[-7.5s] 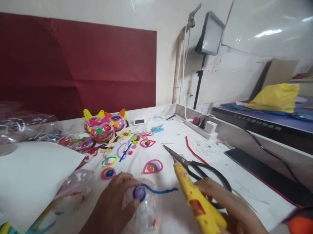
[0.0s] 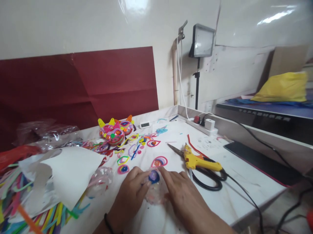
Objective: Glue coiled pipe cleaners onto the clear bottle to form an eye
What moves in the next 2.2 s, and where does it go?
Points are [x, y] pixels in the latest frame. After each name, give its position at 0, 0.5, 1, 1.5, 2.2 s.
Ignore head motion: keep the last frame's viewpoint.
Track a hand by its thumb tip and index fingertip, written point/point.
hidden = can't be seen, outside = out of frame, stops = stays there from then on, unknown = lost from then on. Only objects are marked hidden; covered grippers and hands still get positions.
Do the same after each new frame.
right hand: [170, 186]/[158, 170] [170, 180]/[156, 173] [165, 190]/[154, 172] [163, 190]/[150, 171] [198, 169]/[185, 159]

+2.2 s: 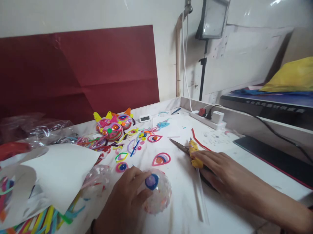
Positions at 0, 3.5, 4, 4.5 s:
yellow hot glue gun: [201, 160] [209, 161] stops

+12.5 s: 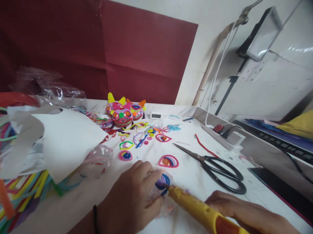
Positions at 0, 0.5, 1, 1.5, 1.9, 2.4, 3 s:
yellow hot glue gun: hidden hidden [216, 176] [236, 184] stops
left hand: [152, 195]/[166, 177] [153, 194]/[165, 177] [152, 192]/[166, 176] [150, 191]/[166, 177] [153, 191]/[167, 178] [154, 188]/[167, 175] [153, 183]/[170, 174]

